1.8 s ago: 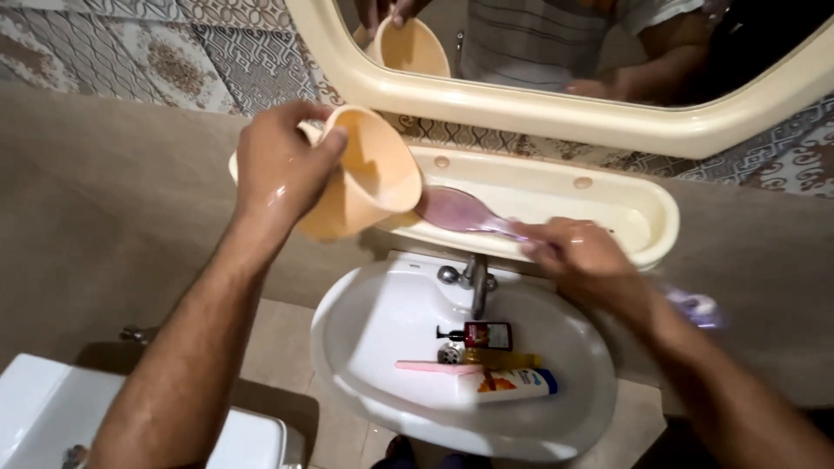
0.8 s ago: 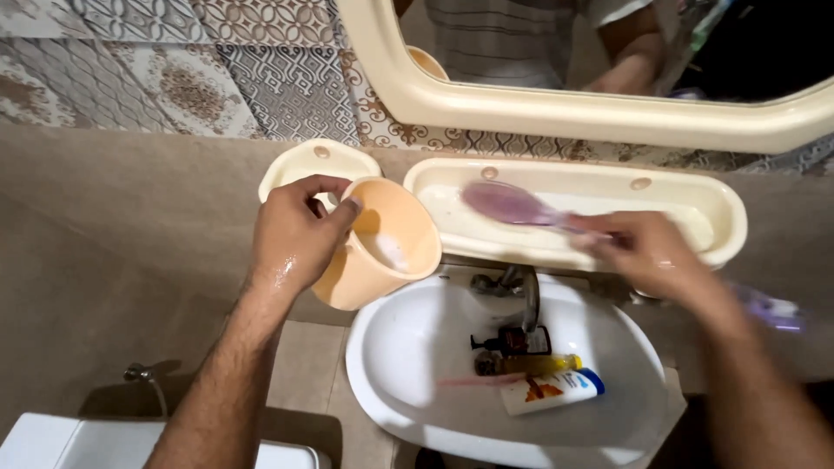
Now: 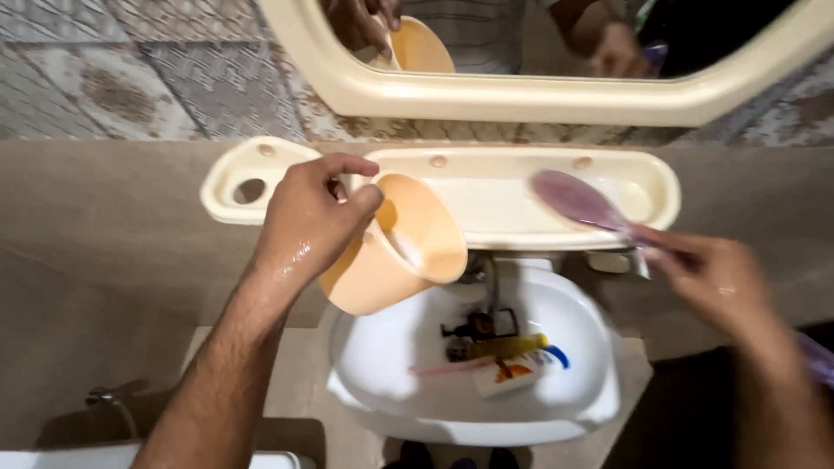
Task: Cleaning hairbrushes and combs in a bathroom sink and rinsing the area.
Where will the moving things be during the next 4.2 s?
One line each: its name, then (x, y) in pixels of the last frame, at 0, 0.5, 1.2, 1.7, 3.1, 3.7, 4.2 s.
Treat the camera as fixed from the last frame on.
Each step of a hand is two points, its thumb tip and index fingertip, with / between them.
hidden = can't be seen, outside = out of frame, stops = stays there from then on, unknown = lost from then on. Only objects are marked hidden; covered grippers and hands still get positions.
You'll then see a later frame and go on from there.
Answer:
peach plastic mug: (395, 242) (496, 254) (513, 236) (398, 217) (380, 204) (469, 214) (548, 196)
purple long-handled brush: (652, 248) (664, 253) (720, 225) (521, 198) (526, 228) (654, 226) (681, 244)
left hand: (372, 194)/(367, 174) (484, 189)/(471, 181) (517, 195)/(474, 163) (391, 174)/(354, 147) (372, 161)/(348, 135) (471, 162)/(445, 136) (565, 135)/(541, 113)
right hand: (623, 256)/(617, 235) (662, 254)/(654, 236) (705, 236)/(696, 206) (513, 207)/(501, 180) (508, 222)/(499, 213) (619, 226)/(603, 209) (674, 240)/(666, 220)

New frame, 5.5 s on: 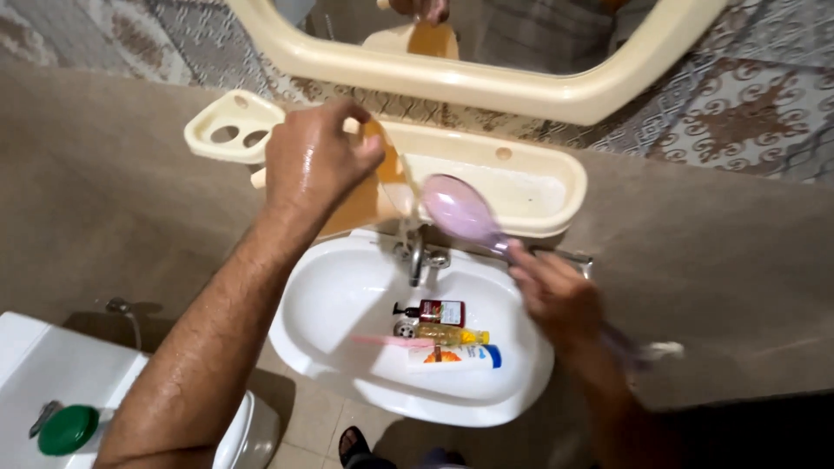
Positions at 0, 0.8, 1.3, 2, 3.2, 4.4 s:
peach plastic mug: (371, 180) (208, 148) (153, 112) (168, 90) (84, 58) (203, 187)
purple long-handled brush: (528, 264) (366, 237) (272, 188) (236, 162) (242, 170) (404, 353)
left hand: (373, 141)/(363, 126) (233, 110)/(222, 91) (179, 70)/(168, 55) (215, 43)/(202, 36) (197, 86)/(183, 81) (278, 239)/(269, 223)
right hand: (515, 272)/(513, 243) (397, 245)/(403, 223) (315, 194)/(322, 170) (281, 172)/(285, 155) (287, 172)/(291, 157) (418, 362)/(418, 349)

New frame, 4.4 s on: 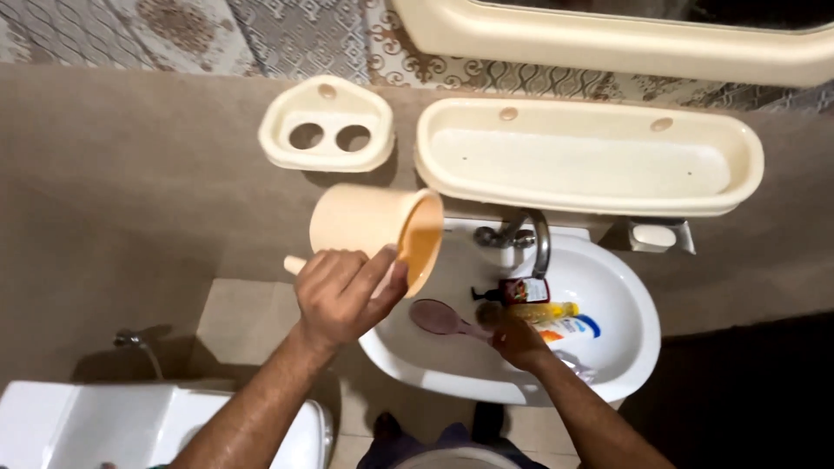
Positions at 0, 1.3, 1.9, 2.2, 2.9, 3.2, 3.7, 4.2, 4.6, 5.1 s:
peach plastic mug: (375, 234) (527, 299) (455, 285) (426, 276) (451, 299) stops
purple long-handled brush: (493, 339) (483, 344) (506, 346) (495, 342) (590, 334) (582, 334) (551, 334) (560, 347) (547, 337) (558, 336)
left hand: (400, 262)/(392, 246) (488, 313)/(480, 292) (417, 300)/(409, 287) (390, 287)/(381, 275) (522, 312)/(503, 293) (499, 298)/(488, 306) (440, 301)/(444, 306) (460, 305)/(468, 309) (499, 298)/(486, 291) (444, 297)/(453, 298)
right hand: (493, 339)/(487, 326) (498, 261)/(497, 239) (513, 326)/(517, 319) (499, 344)/(490, 327) (577, 341)/(572, 353) (513, 327)/(513, 313) (478, 319)/(490, 322) (487, 318)/(493, 318) (510, 306)/(507, 293) (489, 322)/(488, 296)

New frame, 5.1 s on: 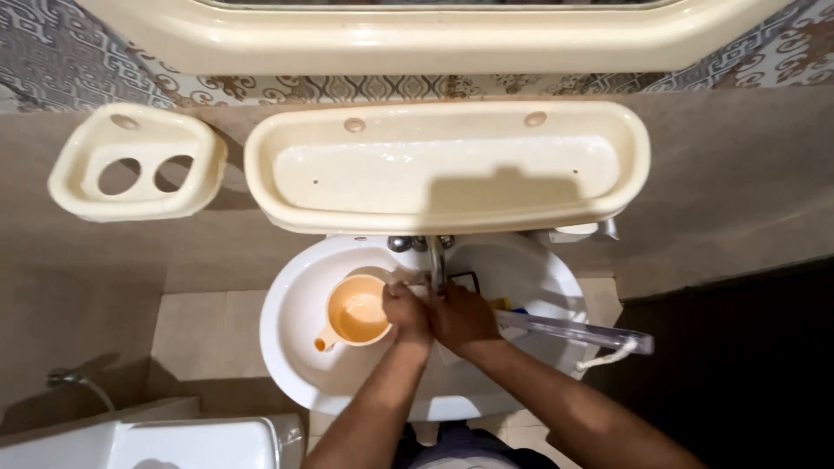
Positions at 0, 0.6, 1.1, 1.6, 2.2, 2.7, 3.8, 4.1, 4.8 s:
purple long-handled brush: (502, 317) (486, 319) (508, 323) (491, 324) (509, 330) (512, 328) (518, 315) (522, 313) (474, 313)
left hand: (394, 281)/(405, 281) (430, 280)/(420, 268) (424, 279)/(431, 275) (409, 260)/(421, 271) (429, 284)/(423, 272) (412, 292)/(424, 281) (428, 285)/(427, 278) (431, 286)/(430, 284) (386, 275)/(383, 274)
right hand: (429, 309)/(429, 281) (438, 317)/(443, 307) (442, 304)/(445, 304) (440, 299)/(447, 277) (458, 294)/(459, 291) (439, 283)/(447, 283) (449, 293)/(458, 289) (440, 294)/(451, 288) (427, 297)/(434, 312)

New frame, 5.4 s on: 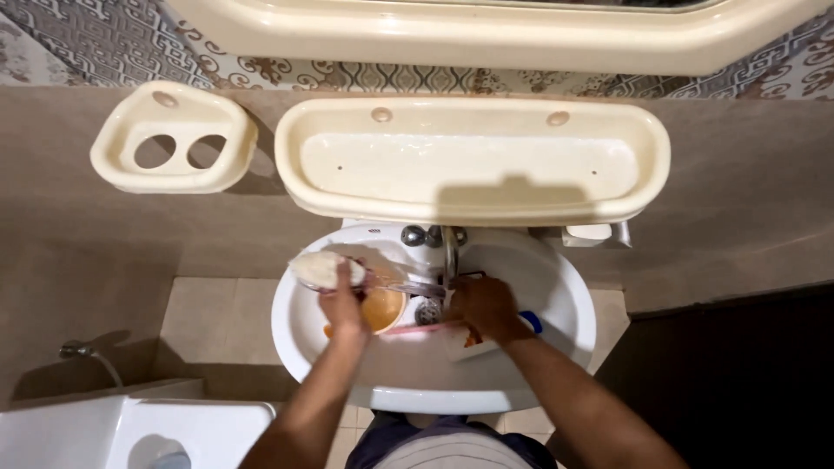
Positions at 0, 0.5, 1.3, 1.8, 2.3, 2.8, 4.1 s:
purple long-handled brush: (410, 287) (461, 308) (549, 330) (527, 311) (519, 307) (530, 332) (536, 328)
left hand: (346, 264)/(351, 262) (417, 290)/(414, 285) (478, 288)/(470, 274) (428, 275)/(433, 273) (432, 290)/(437, 287) (446, 296)/(450, 280) (466, 289)/(458, 274)
right hand: (452, 303)/(459, 288) (435, 292)/(441, 294) (483, 291)/(488, 298) (442, 310)/(455, 286) (443, 291)/(457, 296) (466, 295)/(460, 308) (479, 308)/(475, 292)

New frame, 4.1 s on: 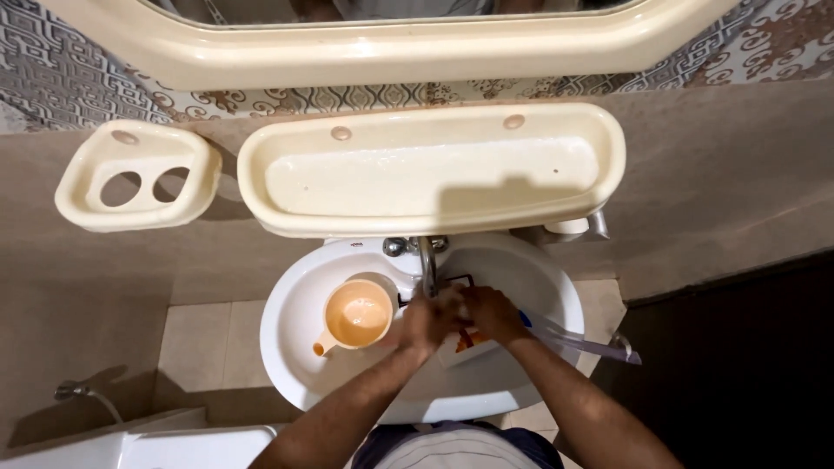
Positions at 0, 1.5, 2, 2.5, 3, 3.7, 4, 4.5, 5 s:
purple long-handled brush: (521, 327) (447, 300) (511, 312) (511, 312) (461, 319) (517, 327) (434, 292) (317, 311) (234, 343)
left hand: (447, 294)/(440, 280) (361, 287)/(361, 288) (456, 309)/(438, 283) (423, 279)/(420, 274) (388, 287)/(379, 281) (455, 287)/(445, 284) (364, 257)/(361, 266) (192, 330)/(198, 336) (136, 387)/(147, 389)
right hand: (465, 312)/(461, 296) (401, 306)/(426, 306) (473, 302)/(476, 298) (440, 302)/(471, 313) (403, 309)/(420, 290) (478, 301)/(468, 288) (438, 296)/(449, 302) (403, 291)/(397, 283) (288, 302)/(299, 300)

